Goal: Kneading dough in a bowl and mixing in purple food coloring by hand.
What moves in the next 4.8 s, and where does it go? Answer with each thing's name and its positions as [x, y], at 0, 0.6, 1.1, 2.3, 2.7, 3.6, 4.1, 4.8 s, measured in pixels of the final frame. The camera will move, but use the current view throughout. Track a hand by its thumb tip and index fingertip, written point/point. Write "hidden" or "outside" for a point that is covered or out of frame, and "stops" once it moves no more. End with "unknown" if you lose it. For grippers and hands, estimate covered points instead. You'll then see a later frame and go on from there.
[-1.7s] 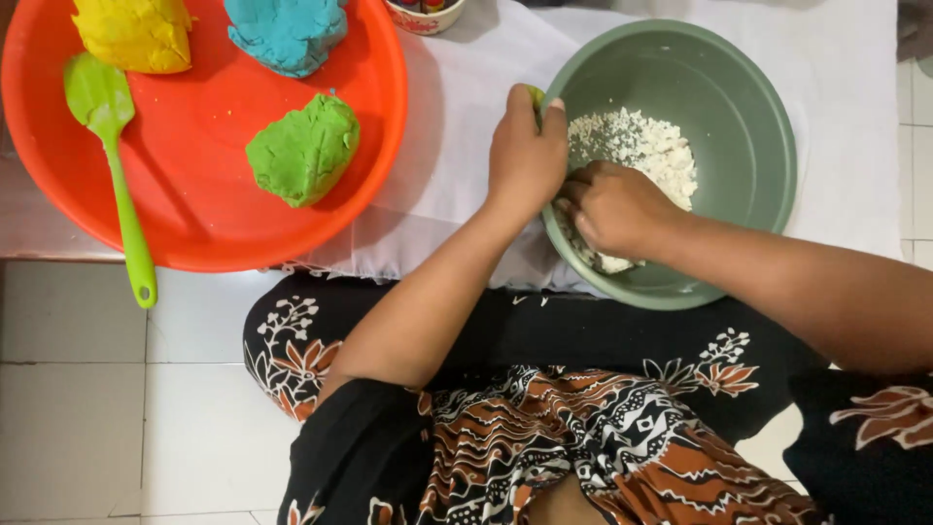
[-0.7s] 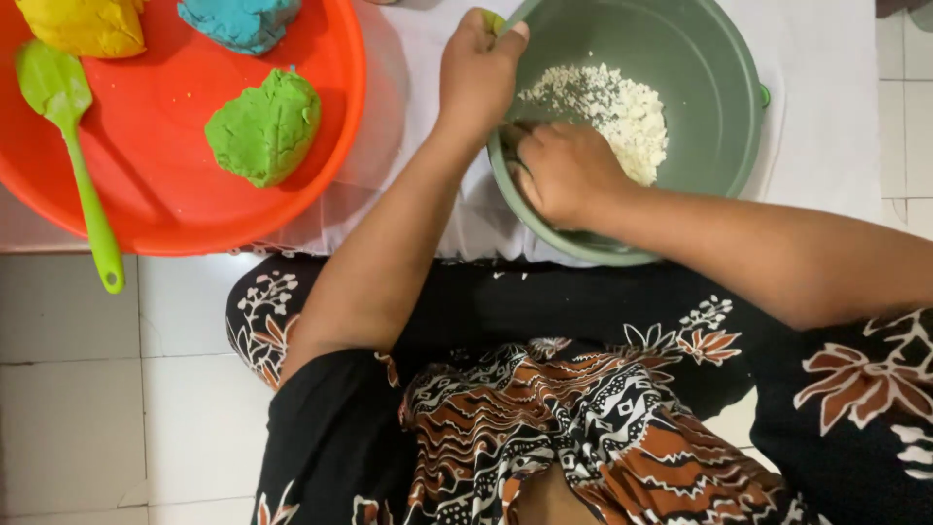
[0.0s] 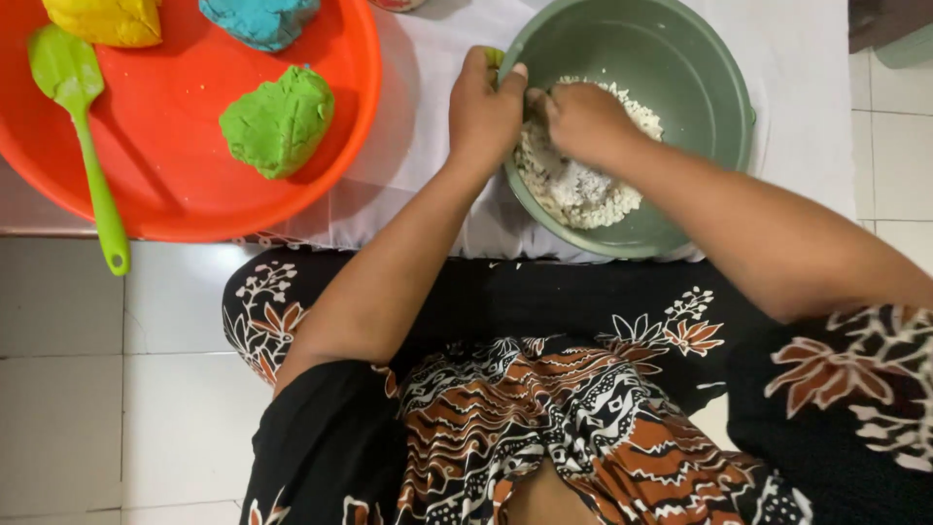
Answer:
gray-green plastic mixing bowl: [624, 125] [622, 117] [618, 125] [616, 106] [604, 118] [603, 123] [579, 104] [569, 106]
crumbly white dough with purple streaks: [580, 163] [581, 160] [581, 173] [572, 150] [558, 157] [548, 157] [528, 145] [548, 165]
left hand: [517, 73]/[507, 69] [522, 80]/[509, 79] [508, 79]/[507, 57] [506, 71]/[515, 19] [487, 71]/[495, 31] [488, 121]/[480, 100] [453, 82]/[458, 51] [448, 86]/[444, 67]
right hand: [548, 98]/[561, 129] [523, 161]/[530, 162] [527, 104]/[546, 115] [560, 100]/[582, 114] [527, 133]/[523, 115] [515, 61]/[531, 74] [501, 133]/[518, 67] [525, 162]/[502, 91]

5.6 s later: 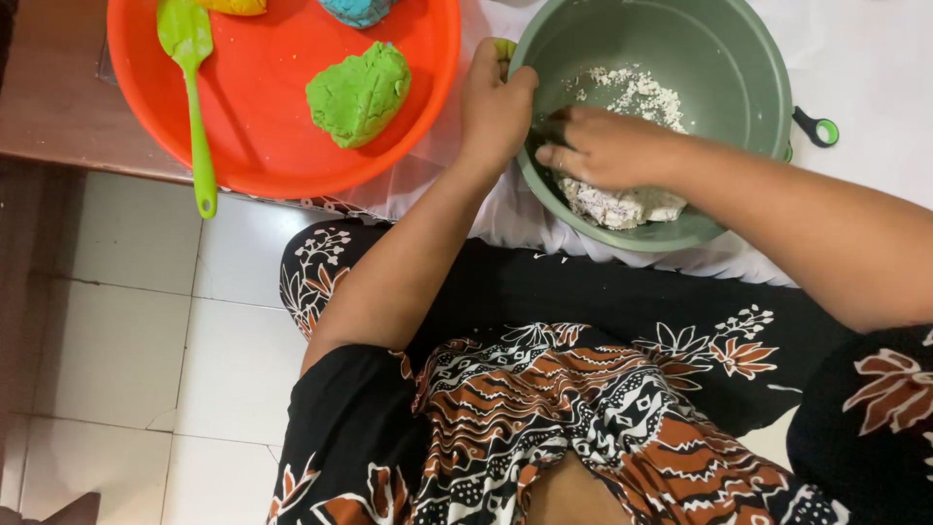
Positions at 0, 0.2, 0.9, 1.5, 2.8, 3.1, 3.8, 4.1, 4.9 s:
left hand: [523, 78]/[523, 60] [523, 72]/[515, 50] [528, 61]/[504, 27] [518, 86]/[520, 33] [524, 100]/[514, 51] [525, 97]/[518, 49] [524, 98]/[520, 48] [519, 96]/[514, 48] [550, 138]/[541, 102]
right hand: [544, 154]/[546, 138] [545, 170]/[544, 149] [554, 135]/[578, 151] [602, 214]/[567, 147] [563, 96]/[593, 116] [593, 107]/[560, 124] [536, 104]/[533, 116] [580, 178]/[580, 169] [560, 137]/[569, 140]

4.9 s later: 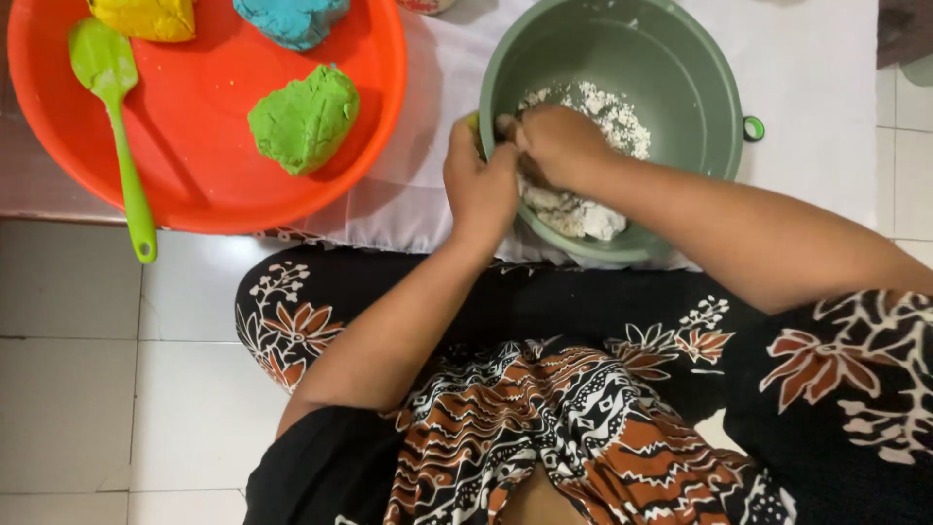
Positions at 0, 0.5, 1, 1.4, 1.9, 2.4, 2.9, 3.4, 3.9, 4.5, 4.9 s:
gray-green plastic mixing bowl: [611, 127] [614, 132] [613, 124] [608, 132] [614, 138] [617, 139] [645, 140] [659, 116] [669, 124] [656, 116] [641, 124]
crumbly white dough with purple streaks: [576, 175] [577, 179] [572, 179] [577, 190] [574, 190] [580, 202] [592, 188] [585, 141] [594, 163] [585, 161] [576, 171]
left hand: [511, 152]/[499, 116] [504, 114]/[502, 82] [501, 111]/[498, 81] [499, 114]/[502, 80] [514, 124]/[504, 92] [503, 123]/[509, 83] [545, 161]/[534, 123] [572, 62]/outside [560, 92]/[557, 69] [555, 102]/[555, 74] [525, 93]/[526, 68]
right hand: [519, 149]/[528, 150] [523, 149]/[509, 137] [518, 91]/[510, 115] [532, 199]/[522, 183] [508, 178]/[549, 181] [531, 210]/[541, 207] [547, 161]/[569, 161] [632, 91]/[632, 91] [566, 143]/[577, 111] [546, 108]/[558, 146] [560, 141]/[592, 126]

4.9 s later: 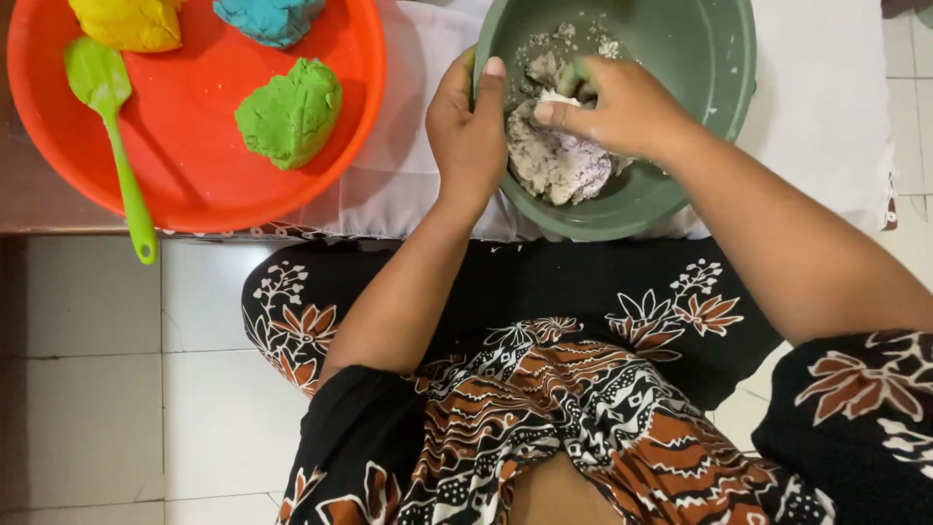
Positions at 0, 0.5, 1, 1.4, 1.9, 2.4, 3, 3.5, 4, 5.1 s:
gray-green plastic mixing bowl: [615, 90] [623, 76] [611, 81] [609, 87] [604, 71] [614, 101] [596, 74] [596, 92] [586, 75] [584, 95]
left hand: [495, 72]/[496, 47] [519, 67]/[520, 44] [496, 64]/[500, 42] [494, 57]/[499, 39] [495, 61]/[499, 50] [496, 67]/[504, 46] [506, 47]/[515, 31] [485, 47]/[493, 36] [482, 39]/[493, 34] [479, 45]/[470, 47]
right hand: [542, 119]/[574, 102] [513, 130]/[513, 128] [506, 83]/[526, 106] [531, 164]/[526, 153] [524, 157]/[537, 140] [551, 113]/[553, 90] [520, 146]/[515, 126] [518, 127]/[556, 101] [504, 146]/[499, 132] outside/[642, 46]

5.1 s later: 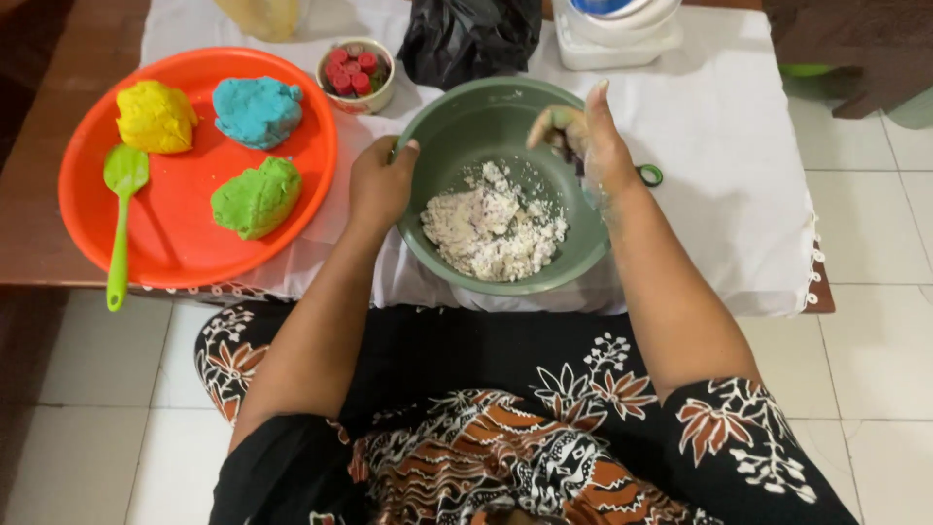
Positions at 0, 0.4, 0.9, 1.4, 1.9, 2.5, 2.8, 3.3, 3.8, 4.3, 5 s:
gray-green plastic mixing bowl: [506, 187] [509, 182] [509, 182] [528, 184] [535, 184] [523, 185] [523, 184] [527, 184] [526, 183] [517, 181] [524, 192]
crumbly white dough with purple streaks: [493, 229] [493, 229] [493, 229] [497, 214] [504, 216] [538, 217] [539, 217] [518, 217] [527, 220] [525, 247] [543, 239]
left hand: [409, 148]/[409, 150] [413, 141]/[406, 136] [421, 212]/[406, 209] [433, 148]/[432, 141] [448, 179]/[439, 148] [447, 187]/[433, 150] [442, 189]/[434, 148] [445, 186]/[440, 154] [438, 185]/[437, 160] [448, 184]/[448, 159] [441, 183]/[442, 154]
right hand: [610, 94]/[533, 149] [547, 135]/[535, 133] [636, 92]/[537, 128] [649, 81]/[553, 109] [538, 107]/[520, 137] [565, 167]/[525, 150] [564, 204]/[559, 184] [512, 183]/[507, 172] [480, 180]/[491, 155] [470, 196]/[480, 201] [498, 193]/[504, 190]

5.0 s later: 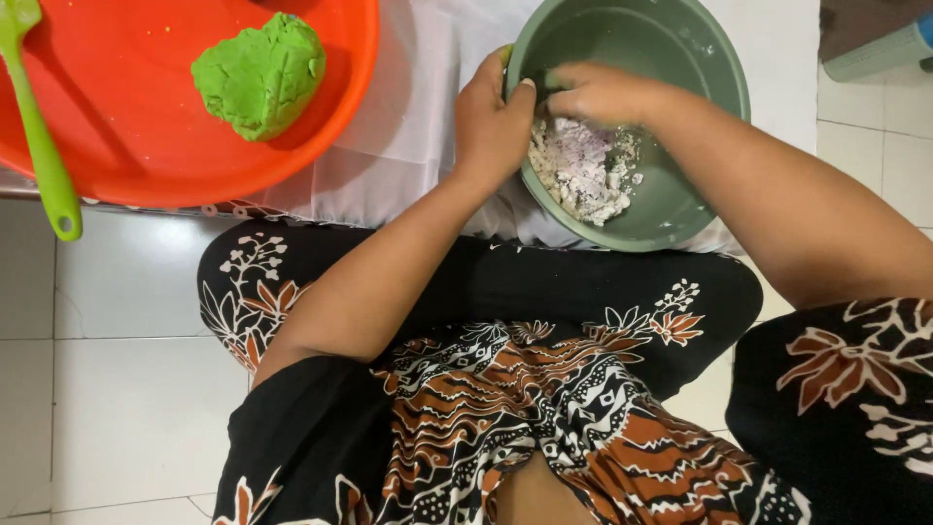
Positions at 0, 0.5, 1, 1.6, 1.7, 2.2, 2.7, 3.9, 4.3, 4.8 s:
gray-green plastic mixing bowl: [627, 117] [627, 111] [624, 113] [628, 91] [632, 84] [617, 103] [618, 81] [619, 83] [669, 97] [711, 95]
crumbly white dough with purple streaks: [580, 163] [580, 170] [580, 158] [574, 167] [577, 166] [583, 159] [577, 171] [571, 154] [585, 121] [611, 116]
left hand: [522, 90]/[522, 49] [527, 103]/[526, 59] [520, 95]/[517, 51] [528, 107]/[533, 48] [534, 98]/[532, 50] [514, 83]/[511, 39] [518, 103]/[516, 45] [525, 103]/[523, 48] [556, 81]/[575, 4] [597, 126]/[587, 58]
right hand: [554, 106]/[550, 101] [540, 160]/[541, 145] [560, 95]/[579, 97] [525, 121]/[527, 114] [524, 99]/[533, 107] [564, 102]/[551, 90] [522, 173]/[553, 155] [523, 116]/[520, 105] [624, 35]/[611, 33] [668, 50]/[663, 46]

